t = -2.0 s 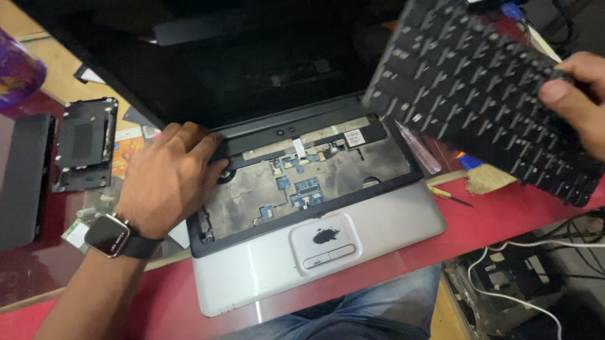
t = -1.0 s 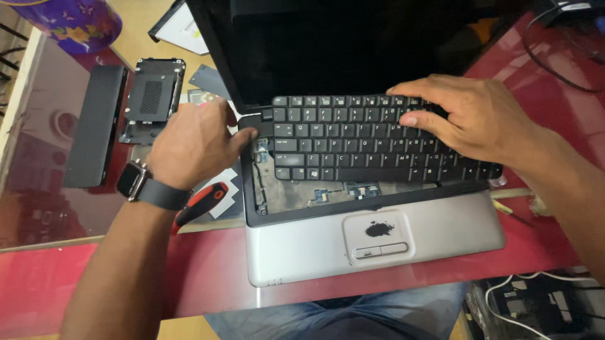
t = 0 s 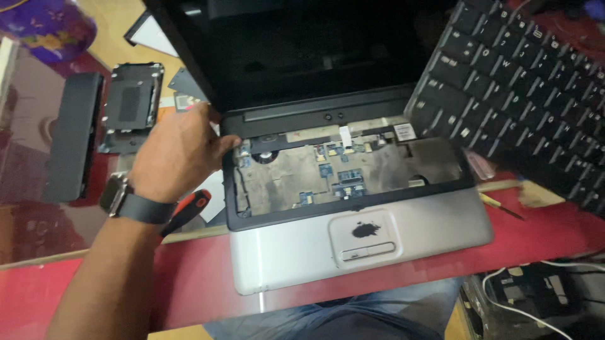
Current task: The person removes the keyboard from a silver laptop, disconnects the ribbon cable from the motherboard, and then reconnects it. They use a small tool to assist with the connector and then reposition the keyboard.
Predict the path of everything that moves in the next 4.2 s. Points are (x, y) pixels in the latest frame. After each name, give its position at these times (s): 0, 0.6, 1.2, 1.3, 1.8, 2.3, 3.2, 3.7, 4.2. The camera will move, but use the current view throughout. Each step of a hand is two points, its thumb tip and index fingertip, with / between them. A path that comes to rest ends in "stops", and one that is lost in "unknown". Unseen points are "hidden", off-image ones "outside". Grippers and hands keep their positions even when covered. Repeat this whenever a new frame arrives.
black laptop keyboard: hidden (571, 150) (599, 135) (591, 130) (559, 112) stops
left hand: (236, 141)/(216, 126) (236, 143)/(218, 126) (235, 144)/(215, 130) (233, 143)/(216, 129) (235, 140)/(221, 136) (232, 143)/(216, 141) (234, 140)/(214, 135) (235, 144)/(212, 136) (334, 213)/(316, 206)

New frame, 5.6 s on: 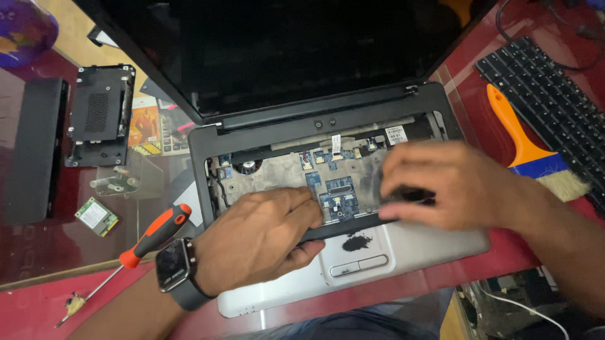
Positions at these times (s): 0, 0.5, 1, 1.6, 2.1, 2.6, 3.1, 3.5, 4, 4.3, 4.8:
black keyboard bezel frame: (329, 174) (332, 180) (332, 180) (331, 178) (333, 170) (333, 172) (331, 172) (329, 170) (329, 171) (334, 161) (337, 150)
left hand: (317, 244)/(307, 228) (317, 252)/(307, 232) (317, 252)/(303, 233) (335, 249)/(323, 213) (318, 156)/(307, 141) (318, 152)/(308, 146) (317, 150)/(308, 148) (314, 150)/(305, 149) (314, 152)/(306, 150) (301, 130)/(278, 132) (273, 119)/(241, 90)
right hand: (382, 221)/(384, 197) (341, 151)/(326, 119) (338, 146)/(326, 134) (337, 146)/(327, 129) (348, 150)/(321, 110) (342, 152)/(325, 112) (340, 150)/(326, 122) (336, 144)/(330, 126) (335, 142)/(332, 126) (352, 137)/(336, 121) (354, 117)/(335, 106)

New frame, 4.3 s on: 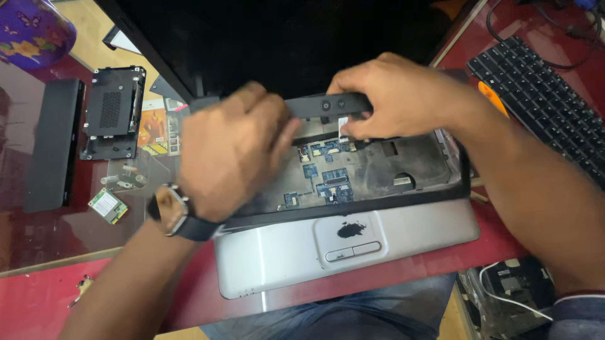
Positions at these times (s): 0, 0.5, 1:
black keyboard bezel frame: (331, 153) (333, 141) (334, 147)
left hand: (298, 121)/(276, 122) (272, 110)/(243, 83) (272, 120)/(253, 94)
right hand: (347, 129)/(333, 114) (348, 110)/(330, 100) (344, 117)/(330, 103)

